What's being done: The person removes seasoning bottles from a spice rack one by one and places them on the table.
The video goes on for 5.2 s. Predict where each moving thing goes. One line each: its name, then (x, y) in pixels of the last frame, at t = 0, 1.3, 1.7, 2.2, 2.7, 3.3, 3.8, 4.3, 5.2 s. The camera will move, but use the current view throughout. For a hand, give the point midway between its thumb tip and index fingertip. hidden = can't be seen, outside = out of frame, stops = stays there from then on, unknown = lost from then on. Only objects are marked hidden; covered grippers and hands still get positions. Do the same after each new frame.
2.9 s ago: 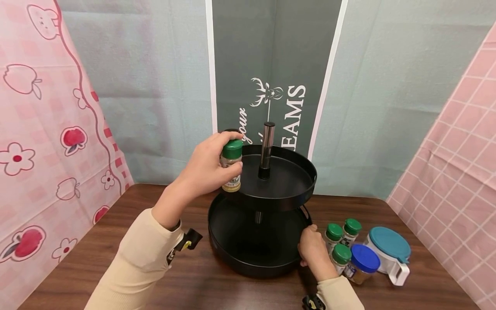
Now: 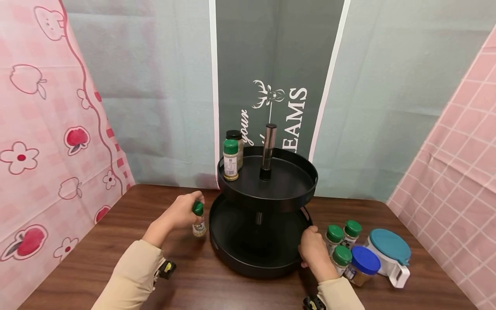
left hand: (205, 214) (206, 222) (208, 222) (209, 212) (210, 196) (211, 181) (216, 171) (225, 158) (237, 147)

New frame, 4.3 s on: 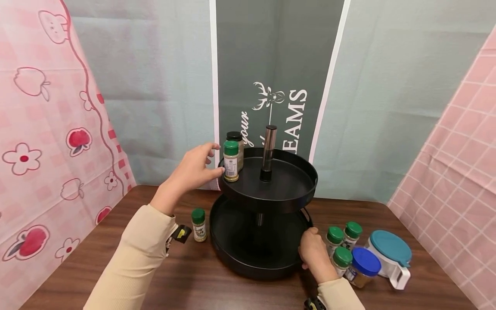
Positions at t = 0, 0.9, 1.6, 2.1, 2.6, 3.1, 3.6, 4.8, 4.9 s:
green-capped seasoning bottle: (231, 161) (231, 162) (231, 162) (232, 162) (229, 155) (228, 151) (219, 151) (191, 167) (191, 168)
left hand: (226, 159) (237, 148) (238, 150) (238, 150) (235, 142) (234, 136) (225, 136) (196, 154) (195, 156)

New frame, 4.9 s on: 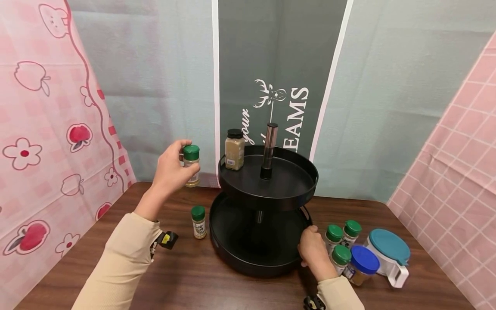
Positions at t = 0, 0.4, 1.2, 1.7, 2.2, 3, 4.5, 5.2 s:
green-capped seasoning bottle: (191, 165) (187, 172) (181, 187) (179, 196) (179, 205) (181, 219) stops
left hand: (196, 153) (191, 160) (186, 178) (185, 188) (185, 198) (185, 215) (190, 218) (189, 212)

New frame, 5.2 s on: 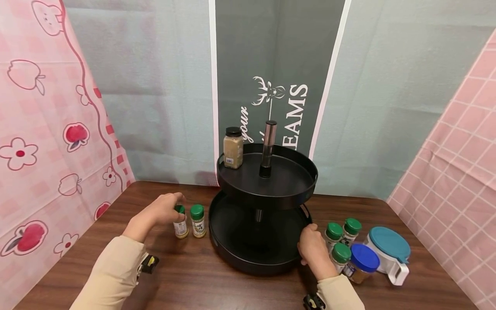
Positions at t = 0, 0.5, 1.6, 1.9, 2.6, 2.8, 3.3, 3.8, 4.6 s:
left hand: (188, 211) (193, 200) (213, 174) (215, 168) (223, 150) (224, 146) (231, 137) (239, 133) (239, 137)

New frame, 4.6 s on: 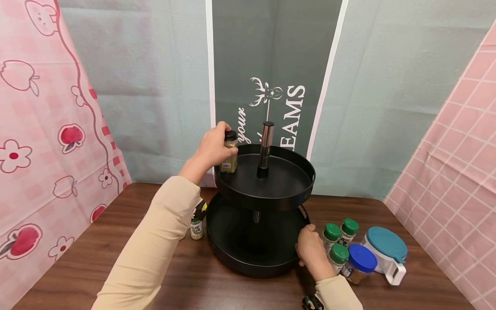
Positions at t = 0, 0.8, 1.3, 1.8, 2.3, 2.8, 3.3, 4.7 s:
black-capped square spice jar: (229, 152) (230, 153) (232, 144) (227, 145) (221, 144) (206, 148) (194, 156) (182, 196)
left hand: (237, 138) (239, 139) (241, 128) (236, 130) (229, 128) (214, 133) (201, 141) (191, 187)

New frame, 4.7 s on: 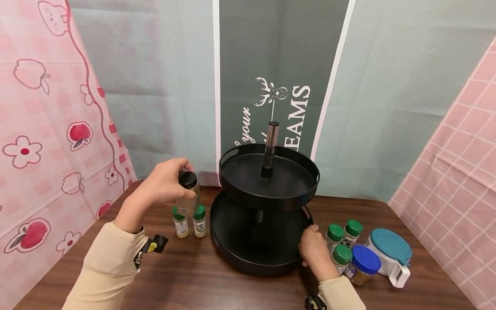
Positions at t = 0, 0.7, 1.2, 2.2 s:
black-capped square spice jar: (187, 194) (184, 218) (186, 228) (185, 238)
left hand: (196, 186) (191, 211) (191, 222) (190, 232)

